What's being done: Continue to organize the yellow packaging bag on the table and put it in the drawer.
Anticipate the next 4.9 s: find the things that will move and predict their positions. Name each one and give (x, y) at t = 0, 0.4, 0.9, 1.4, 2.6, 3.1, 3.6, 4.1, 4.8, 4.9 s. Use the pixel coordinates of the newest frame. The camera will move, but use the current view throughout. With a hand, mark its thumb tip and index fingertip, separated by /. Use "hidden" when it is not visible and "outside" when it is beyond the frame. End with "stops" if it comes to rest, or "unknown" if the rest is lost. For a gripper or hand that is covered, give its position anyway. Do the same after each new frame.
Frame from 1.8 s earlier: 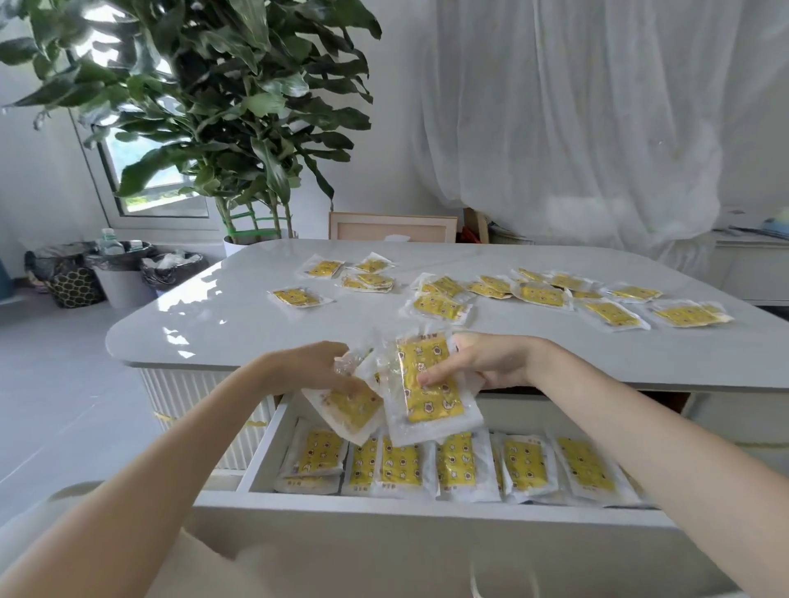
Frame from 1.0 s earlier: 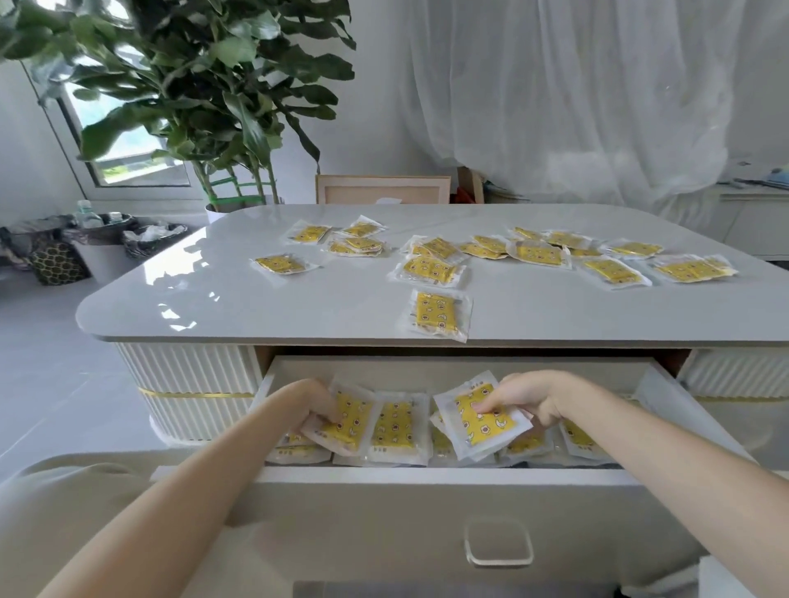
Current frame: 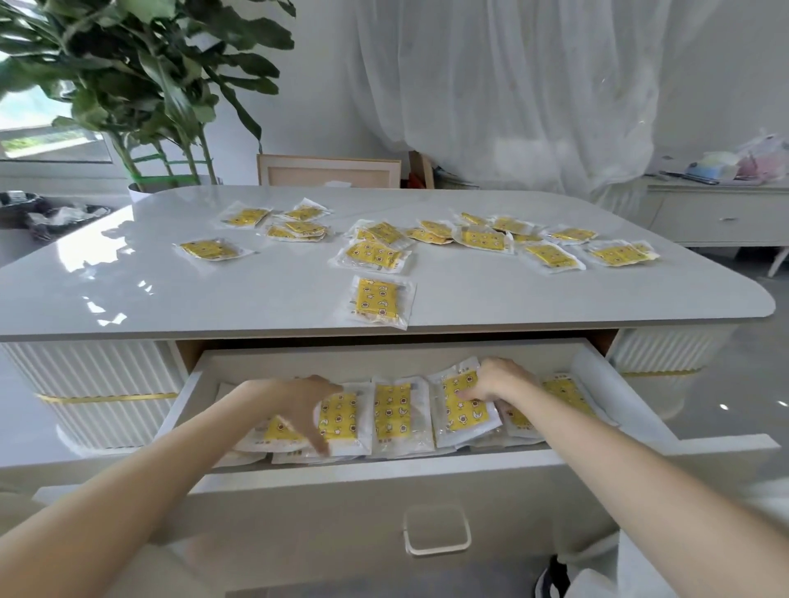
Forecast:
yellow packet in clear wrapper: (284, 428) (288, 412) stops
yellow packet in clear wrapper: (465, 402) (495, 389) (560, 402) (524, 402) stops
yellow packet in clear wrapper: hidden (449, 409) (466, 417) (458, 408) stops
yellow packet in clear wrapper: (376, 298) (376, 298) (376, 298) (376, 298) (336, 288) (263, 271) (272, 262) (279, 266) (277, 272) (273, 274)
yellow packet in clear wrapper: (372, 254) (372, 254) (372, 254) (372, 254) (359, 248) (359, 272) (312, 252) (295, 264) (295, 270) (292, 272)
yellow packet in clear wrapper: (383, 233) (383, 233) (383, 233) (383, 233) (383, 233) (383, 233) (383, 233) (377, 232) (378, 241) (385, 258)
left hand: (327, 457)/(342, 384) (436, 425)/(440, 379) (465, 429)/(486, 390) (448, 395)/(459, 374) (344, 293)/(330, 259) (272, 283)/(250, 249) (273, 269)/(280, 258) (284, 260)/(283, 257) (286, 264)/(284, 262) (282, 266)/(279, 265)
right hand: (456, 395)/(480, 387) (527, 372)/(522, 372) (561, 381)/(556, 361) (497, 384)/(486, 384) (361, 257)/(359, 248) (345, 284)/(369, 263) (317, 246)/(330, 236) (370, 239)/(375, 219) (401, 244)/(397, 252) (402, 264)/(399, 268)

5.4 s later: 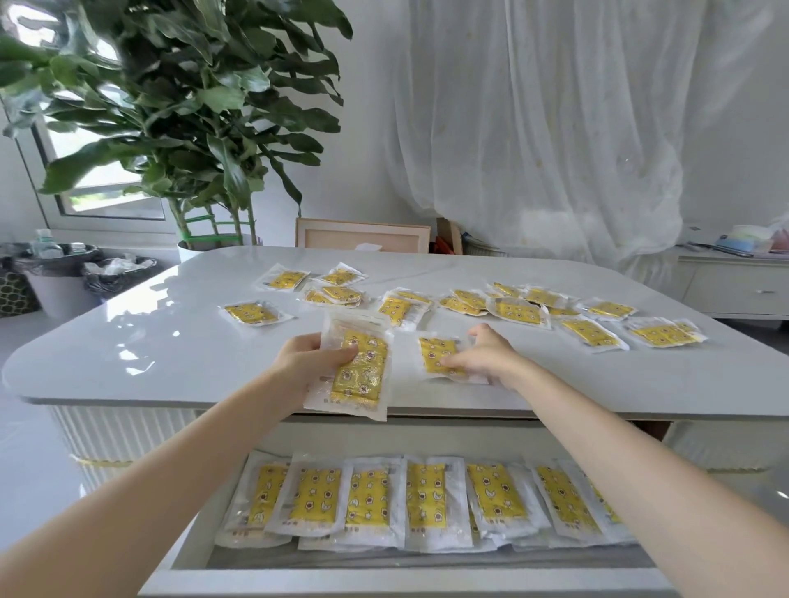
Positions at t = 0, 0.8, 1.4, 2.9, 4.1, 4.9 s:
yellow packet in clear wrapper: (345, 374) (258, 540) (259, 508) (271, 513) (271, 513) hidden
yellow packet in clear wrapper: (360, 365) (286, 508) (280, 495) (347, 498) (355, 509) hidden
yellow packet in clear wrapper: (440, 355) (401, 499) (380, 490) (431, 494) (436, 513) hidden
left hand: (360, 352)/(356, 354) (306, 484)/(303, 476) (275, 470)/(261, 463) (333, 533)/(355, 470) (388, 447)/(399, 429) (547, 330)/(550, 301)
right hand: (436, 357)/(468, 331) (407, 485)/(420, 480) (389, 488)/(395, 482) (457, 492)/(462, 487) (450, 429)/(449, 428) (599, 315)/(618, 311)

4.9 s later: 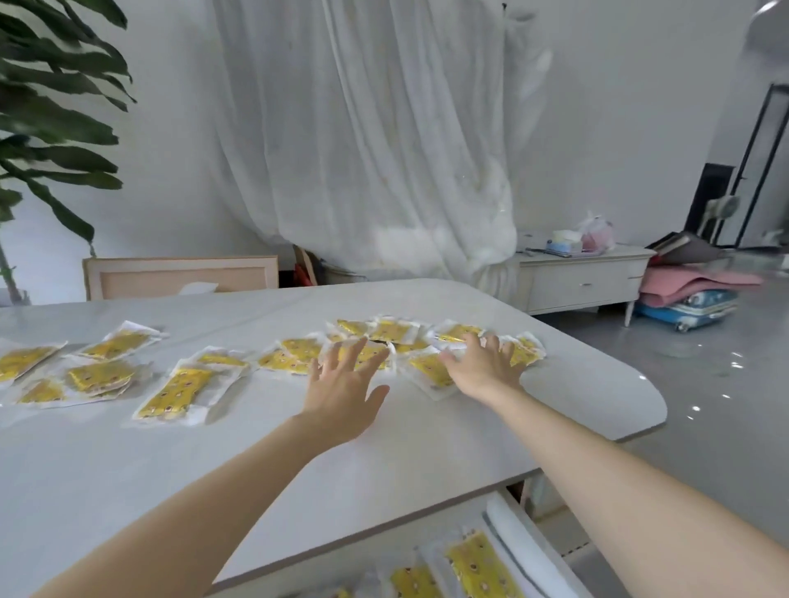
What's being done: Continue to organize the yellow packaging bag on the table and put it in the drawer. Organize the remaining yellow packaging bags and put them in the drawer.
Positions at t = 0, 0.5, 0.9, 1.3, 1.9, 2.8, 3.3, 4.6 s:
yellow packet in clear wrapper: (432, 367) (422, 357) (372, 368) (325, 405) (325, 405) (325, 405) (325, 405) (171, 495)
yellow packet in clear wrapper: (523, 351) (503, 344) (491, 338) (491, 338) (480, 336) (347, 326) (354, 323) (322, 453)
yellow packet in clear wrapper: hidden hidden (440, 348) (388, 374) (295, 421) stops
yellow packet in clear wrapper: (367, 356) (364, 356) (314, 366) (268, 390) hidden hidden (129, 445) (129, 445)
yellow packet in clear wrapper: hidden hidden hidden (349, 346) (349, 346) (349, 346) (269, 373) (219, 393)
yellow packet in clear wrapper: (291, 355) (308, 345) (260, 359) (188, 383) (212, 377) (47, 446) stops
yellow packet in clear wrapper: (391, 330) (391, 330) (348, 336) (287, 353) (296, 349) (214, 377) (161, 395) (161, 395)
yellow packet in clear wrapper: (460, 333) (446, 330) (409, 330) (358, 322) (275, 355) stops
left hand: (386, 382)/(388, 344) (373, 358)/(358, 329) (339, 366)/(329, 346) (250, 361)/(244, 365) (308, 364)/(313, 344) (229, 382)/(225, 363) (293, 378)/(289, 354) (188, 536)/(168, 447)
right hand: (444, 349)/(464, 339) (419, 331)/(436, 326) (367, 339)/(383, 333) (366, 324)/(368, 320) (432, 339)/(452, 340) (335, 338)/(334, 332) (336, 338)/(346, 326) (325, 455)/(332, 407)

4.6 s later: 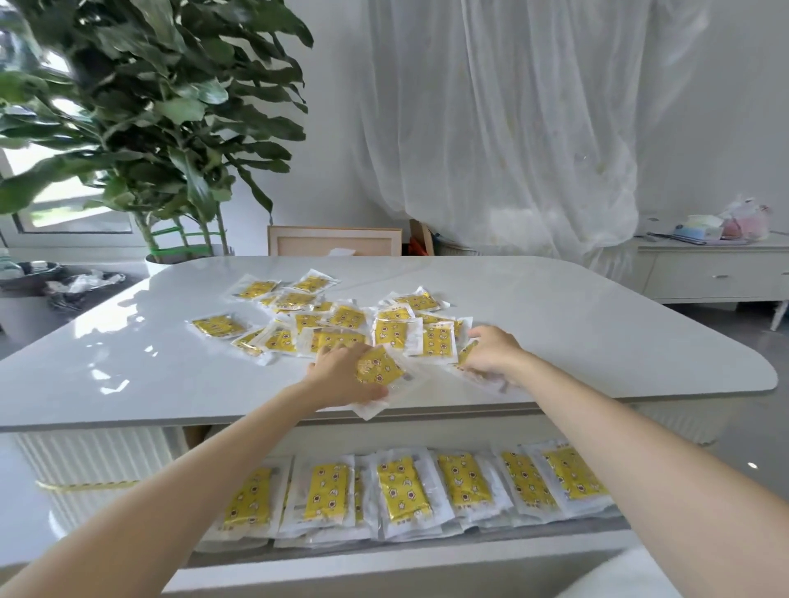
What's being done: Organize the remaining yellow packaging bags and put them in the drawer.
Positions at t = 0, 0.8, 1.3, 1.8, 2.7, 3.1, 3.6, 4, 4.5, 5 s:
yellow packet in clear wrapper: (376, 366) (333, 384) (324, 382) (323, 379) (295, 371) (312, 393) (314, 489) (266, 504) (242, 493) (219, 508)
yellow packet in clear wrapper: (472, 354) (455, 381) (377, 393) (338, 375) (307, 364) (326, 384) (330, 476) (280, 495) (284, 488) (288, 498)
yellow packet in clear wrapper: (438, 342) (438, 342) hidden hidden (445, 365) (447, 388) (404, 497) (391, 478) (385, 477) (396, 481)
left hand: (390, 388)/(369, 342) (331, 389)/(323, 380) (317, 377)/(316, 367) (339, 389)/(324, 371) (316, 379)/(311, 373) (329, 397)/(331, 393) (319, 481)/(331, 476) (276, 500)/(272, 508) (264, 500)/(259, 504) (250, 479)/(258, 441)
right hand: (465, 363)/(467, 337) (423, 386)/(480, 380) (383, 407)/(392, 360) (385, 329)/(396, 314) (425, 362)/(453, 361) (400, 402)/(449, 372) (415, 484)/(424, 483) (409, 487)/(410, 486) (406, 485)/(402, 487) (425, 487)/(424, 485)

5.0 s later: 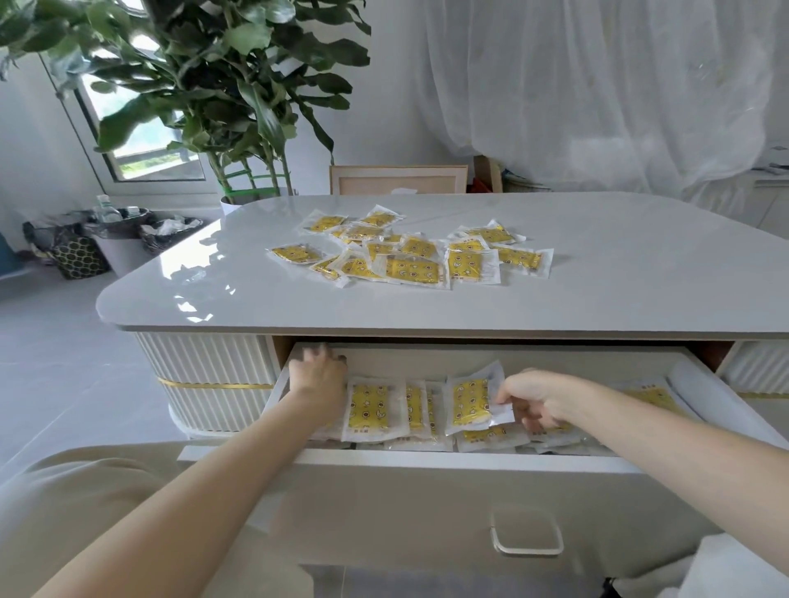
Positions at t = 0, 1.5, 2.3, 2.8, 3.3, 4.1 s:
yellow packet in clear wrapper: (471, 402) (456, 403) (447, 405) stops
yellow packet in clear wrapper: (413, 269) (413, 269) (413, 269) (413, 269) (415, 268) (422, 293)
yellow packet in clear wrapper: (465, 264) (465, 264) (465, 264) (465, 264) (464, 260) (476, 289)
left hand: (335, 388)/(339, 358) (363, 446)/(404, 396) (376, 446)/(405, 393) (400, 338)/(405, 332) (405, 284)/(411, 258) (431, 306)/(407, 268)
right hand: (501, 410)/(501, 407) (471, 425)/(445, 384) (445, 432)/(444, 392) (467, 309)/(466, 322) (456, 282)/(458, 262) (475, 283)/(480, 272)

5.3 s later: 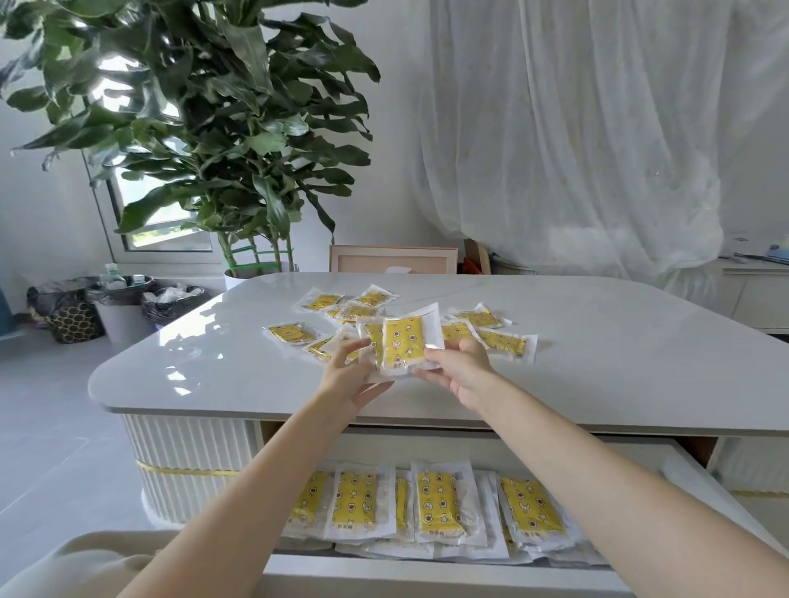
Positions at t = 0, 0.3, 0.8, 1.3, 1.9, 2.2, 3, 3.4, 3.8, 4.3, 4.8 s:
yellow packet in clear wrapper: (376, 342) (391, 349) (384, 338) (372, 338) (376, 351) (377, 366) (385, 375) (433, 448) (457, 503) (532, 496) (511, 474)
yellow packet in clear wrapper: (403, 342) (403, 349) (390, 336) (378, 336) (382, 348) (383, 364) (391, 374) (439, 446) (464, 502) (541, 495) (553, 473)
yellow packet in clear wrapper: (456, 333) (456, 333) (453, 335) (443, 344) (468, 367) (464, 369) (466, 372) (523, 446) (592, 518) (609, 506) (619, 521)
left hand: (376, 365)/(375, 344) (384, 369)/(382, 353) (391, 339)/(387, 343) (380, 336)/(378, 331) (381, 349)/(380, 340) (385, 362)/(384, 355) (390, 371)/(390, 362) (439, 446)/(443, 437) (467, 502)/(465, 489) (549, 502)/(525, 494) (538, 462)/(505, 471)
right hand: (423, 356)/(432, 348) (422, 354)/(437, 357) (449, 331)/(446, 326) (442, 342)/(453, 366) (478, 379)/(448, 372) (463, 376)/(480, 381) (451, 380)/(480, 358) (518, 456)/(516, 441) (613, 524)/(620, 520) (627, 472)/(627, 468) (572, 479)/(579, 479)

